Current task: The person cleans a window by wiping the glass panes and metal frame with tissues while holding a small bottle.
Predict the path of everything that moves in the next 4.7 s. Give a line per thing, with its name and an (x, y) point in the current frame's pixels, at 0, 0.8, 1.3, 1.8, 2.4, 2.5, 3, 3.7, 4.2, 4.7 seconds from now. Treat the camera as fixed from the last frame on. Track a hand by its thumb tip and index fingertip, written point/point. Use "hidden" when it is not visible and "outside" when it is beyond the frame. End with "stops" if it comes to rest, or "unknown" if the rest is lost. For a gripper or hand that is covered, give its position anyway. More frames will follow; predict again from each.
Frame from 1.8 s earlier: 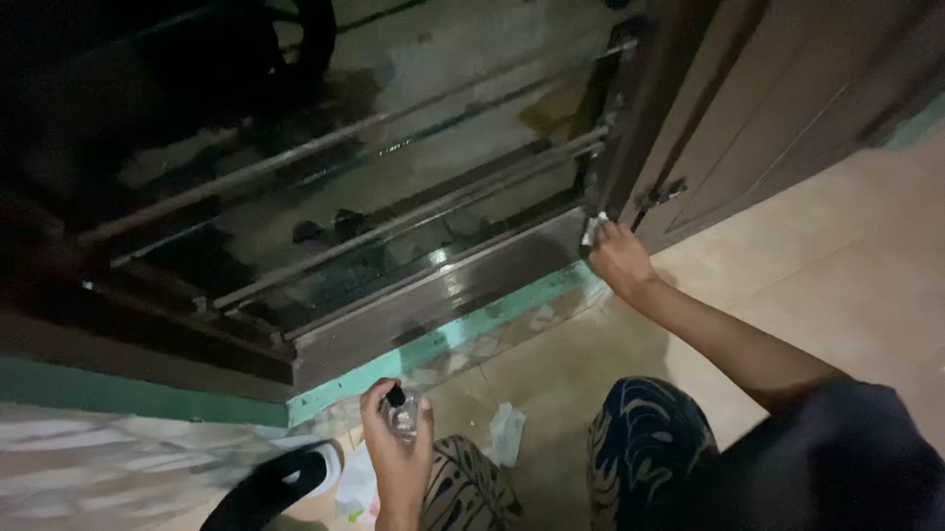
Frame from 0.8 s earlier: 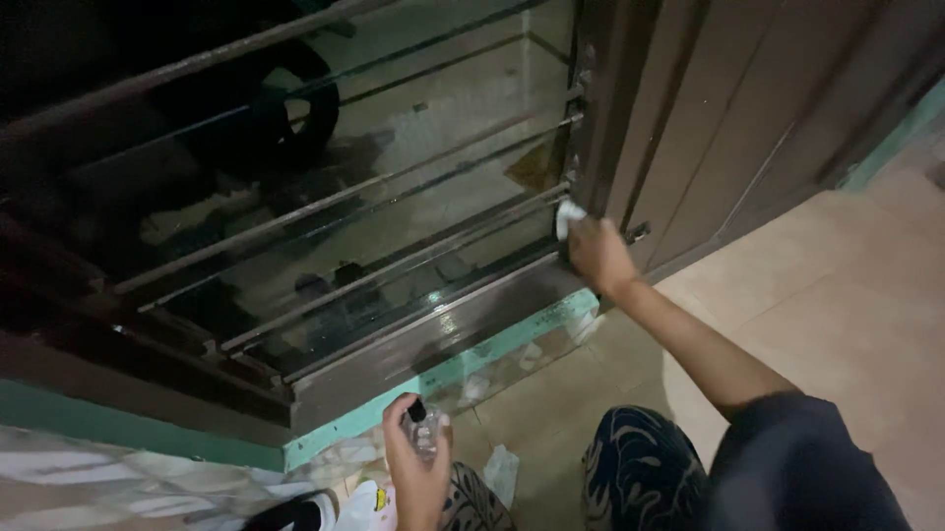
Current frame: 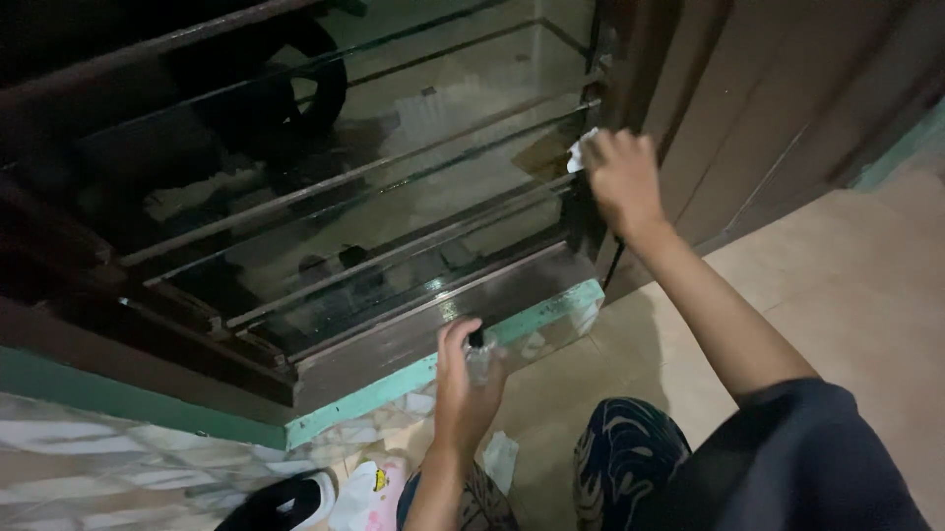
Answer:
small clear spray bottle with black nozzle: (481, 358) (467, 379) (451, 386) (463, 384) (445, 395) (430, 398) (349, 427) (265, 508) (266, 519) outside
small crumpled white tissue: (582, 150) (573, 214) (583, 219) (566, 235) (552, 256) (540, 278) (357, 353) (279, 337) (194, 335) (284, 417)
left hand: (499, 351)/(474, 321) (489, 371)/(459, 343) (473, 379)/(444, 350) (481, 376)/(455, 348) (465, 390)/(439, 360) (449, 391)/(421, 363) (368, 416)/(331, 395) (287, 488)/(244, 478) (290, 495)/(242, 487) (282, 508)/(235, 501)
right hand: (593, 166)/(583, 147) (588, 247)/(580, 231) (600, 249)/(586, 218) (589, 259)/(573, 232) (567, 272)/(563, 262) (552, 285)/(550, 280) (363, 362)/(366, 354) (297, 351)/(292, 341) (238, 325)/(226, 318) (331, 411)/(302, 396)

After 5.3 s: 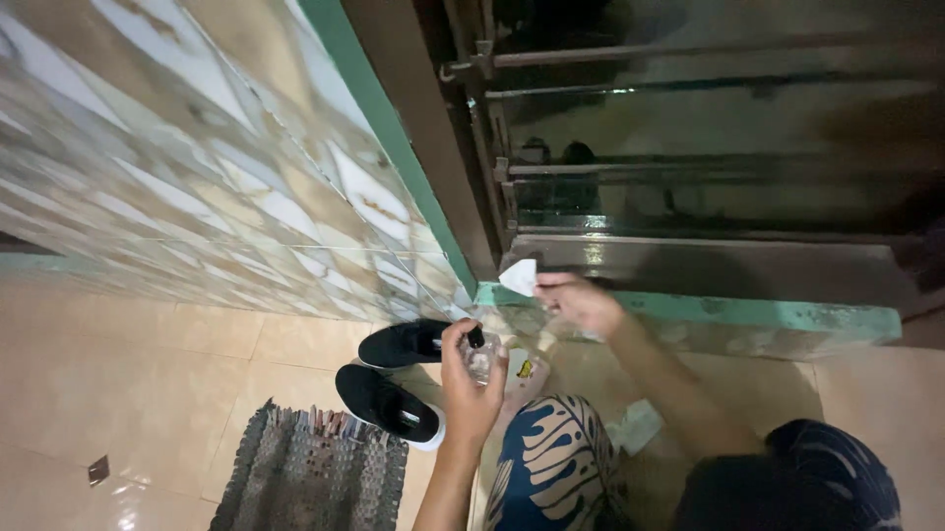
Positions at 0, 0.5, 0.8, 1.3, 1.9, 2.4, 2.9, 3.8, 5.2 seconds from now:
small clear spray bottle with black nozzle: (480, 357) (499, 363) (496, 368) (462, 387) (407, 447) (409, 464) (423, 416) (515, 479) outside
small crumpled white tissue: (520, 277) (623, 333) (620, 383) (616, 401) (616, 401) (616, 401) (616, 401) hidden hidden
large folded white tissue: hidden hidden hidden hidden (532, 353) (498, 386) (523, 362) (598, 483) outside
pink and white tissue pack: (523, 378) (523, 378) (523, 378) (505, 393) (528, 377) (497, 347) (535, 401) hidden hidden
left hand: (501, 349)/(474, 323) (518, 356)/(496, 331) (514, 366)/(494, 340) (480, 384)/(458, 357) (428, 438)/(400, 417) (427, 452)/(399, 433) (445, 409)/(416, 383) (526, 477)/(540, 454) outside
right hand: (537, 293)/(528, 291) (646, 343)/(637, 336) (633, 387)/(627, 380) (504, 384)/(487, 358) (520, 333)/(512, 331) (516, 356)/(519, 351) (531, 357)/(530, 355) (618, 496)/(622, 486) outside

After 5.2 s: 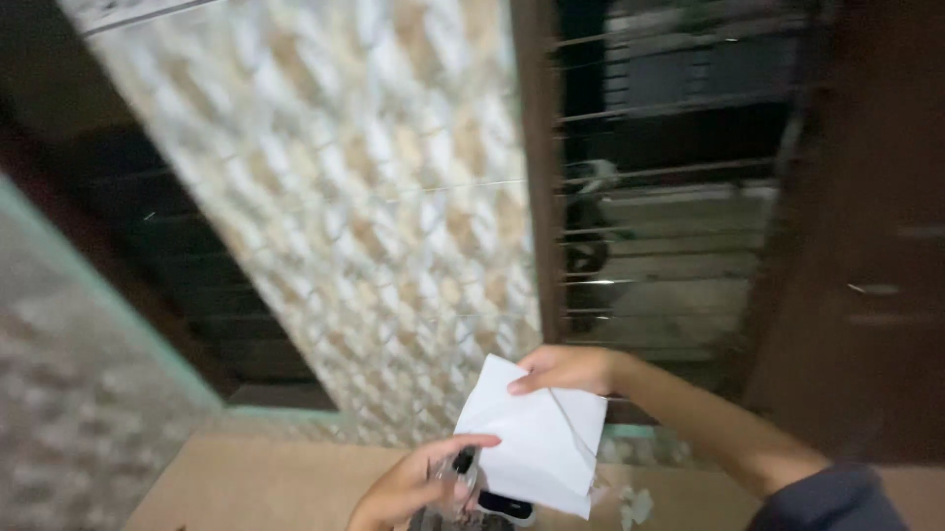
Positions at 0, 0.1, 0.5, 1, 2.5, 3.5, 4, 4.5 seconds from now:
small clear spray bottle with black nozzle: (459, 481) (414, 470) (216, 500) outside outside outside outside outside
large folded white tissue: (534, 435) (488, 416) (291, 427) (47, 479) (85, 228) (143, 38) outside outside
left hand: (465, 490)/(492, 447) (425, 479)/(454, 433) (221, 500)/(253, 446) outside outside/(10, 185) outside outside outside
right hand: (514, 388)/(511, 399) (475, 370)/(470, 382) (270, 394)/(276, 403) (97, 425)/(90, 442) (73, 217)/(88, 225) (131, 46)/(154, 29) (126, 4)/outside outside

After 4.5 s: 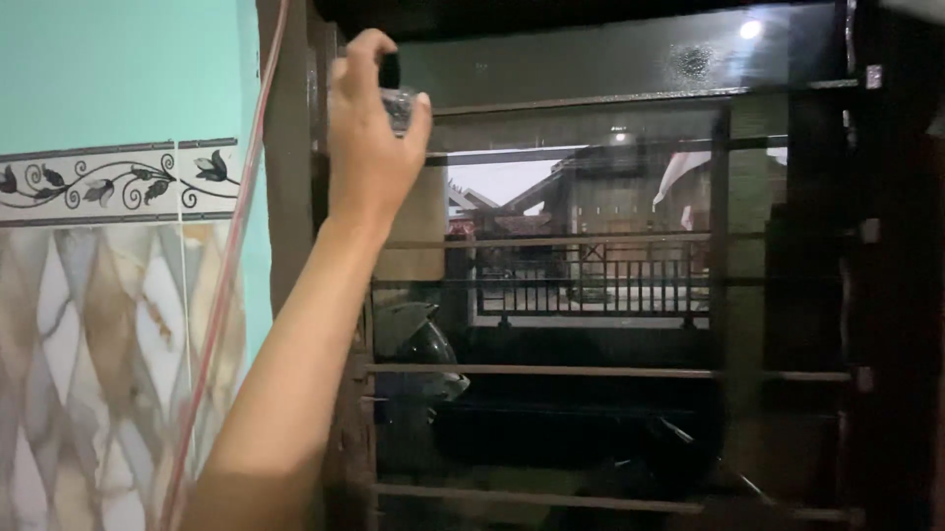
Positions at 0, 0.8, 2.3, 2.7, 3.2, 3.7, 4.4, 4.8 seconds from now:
small clear spray bottle with black nozzle: (393, 103) (314, 133) (273, 199) (274, 212) (329, 223) (311, 221) (398, 211) (420, 222)
large folded white tissue: outside (762, 14) (398, 62) (455, 34) (811, 26) (409, 84) outside (764, 71)
left hand: (418, 96)/(386, 46) (349, 129)/(295, 87) (311, 185)/(250, 147) (310, 197)/(256, 159) (361, 210)/(311, 180) (347, 210)/(291, 169) (431, 202)/(387, 167) (455, 214)/(408, 167)
right hand: (805, 96)/(810, 97) (714, 49)/(713, 37) (386, 96)/(372, 80) (478, 75)/(448, 53) (809, 52)/(807, 46) (406, 104)/(402, 106) (841, 20)/(813, 0) (794, 97)/(780, 88)

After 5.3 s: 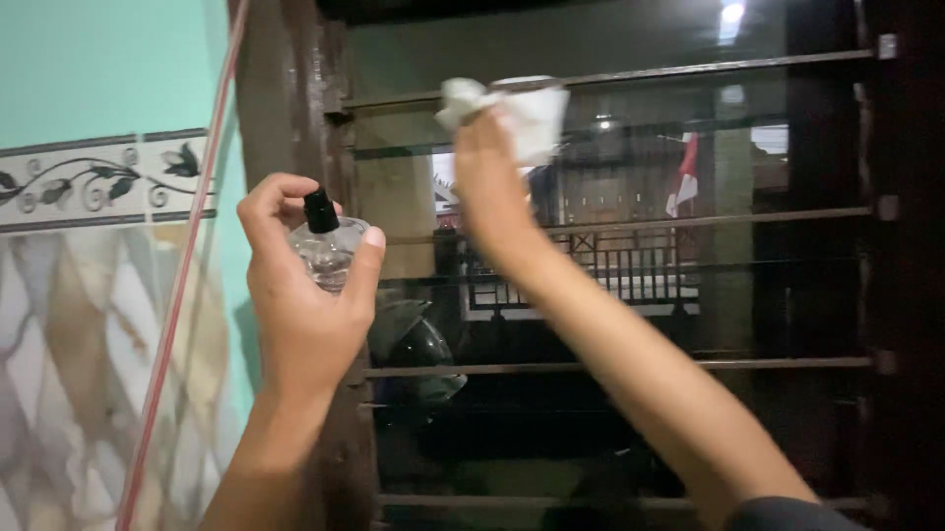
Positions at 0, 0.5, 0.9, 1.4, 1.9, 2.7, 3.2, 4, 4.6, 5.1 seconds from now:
small clear spray bottle with black nozzle: (329, 246) (318, 259) (408, 251) (332, 269) (374, 250) (543, 244) (364, 286) (252, 312) (306, 310) (348, 303)
large folded white tissue: (508, 118) (548, 96) (788, 80) (527, 100) (678, 101) (869, 106) (464, 185) (410, 142) (519, 179) (665, 167)
left hand: (373, 233)/(307, 192) (358, 244)/(301, 210) (446, 241)/(394, 204) (370, 251)/(313, 216) (401, 242)/(363, 196) (578, 229)/(535, 186) (402, 275)/(346, 244) (300, 295)/(228, 271) (347, 296)/(284, 267) (386, 290)/(329, 260)
right hand: (475, 157)/(472, 126) (553, 149)/(514, 108) (791, 136)/(737, 92) (517, 153)/(489, 108) (693, 151)/(676, 133) (891, 158)/(866, 139) (484, 212)/(465, 201) (401, 175)/(390, 148) (559, 216)/(522, 204) (681, 173)/(668, 173)

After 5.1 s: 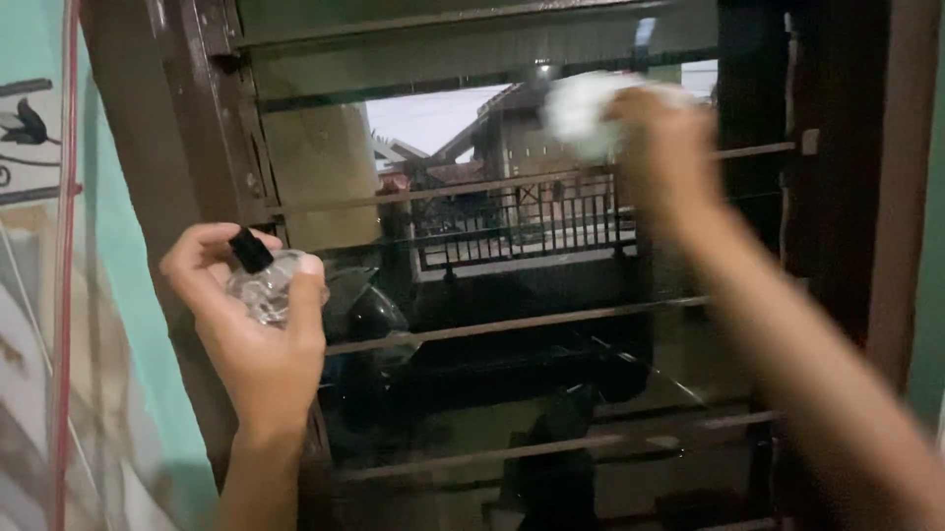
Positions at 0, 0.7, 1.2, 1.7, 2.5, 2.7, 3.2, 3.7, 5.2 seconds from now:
small clear spray bottle with black nozzle: (267, 285) (304, 290) (261, 319) (242, 319) (305, 335) (279, 344) (263, 337) (349, 319) (356, 320)
large folded white tissue: (602, 112) (744, 101) (377, 170) (614, 71) (457, 154) (339, 167) (359, 113) (559, 109) (577, 84)
left hand: (312, 266)/(237, 237) (346, 271)/(268, 238) (309, 297)/(225, 273) (285, 310)/(207, 276) (349, 313)/(273, 278) (321, 323)/(249, 288) (308, 319)/(238, 286) (390, 302)/(330, 266) (399, 306)/(336, 269)
right hand: (619, 118)/(606, 119) (790, 109)/(757, 111) (380, 187)/(360, 184) (649, 73)/(635, 61) (474, 181)/(460, 169) (342, 195)/(328, 178) (384, 145)/(356, 136) (567, 130)/(547, 126) (585, 99)/(563, 89)

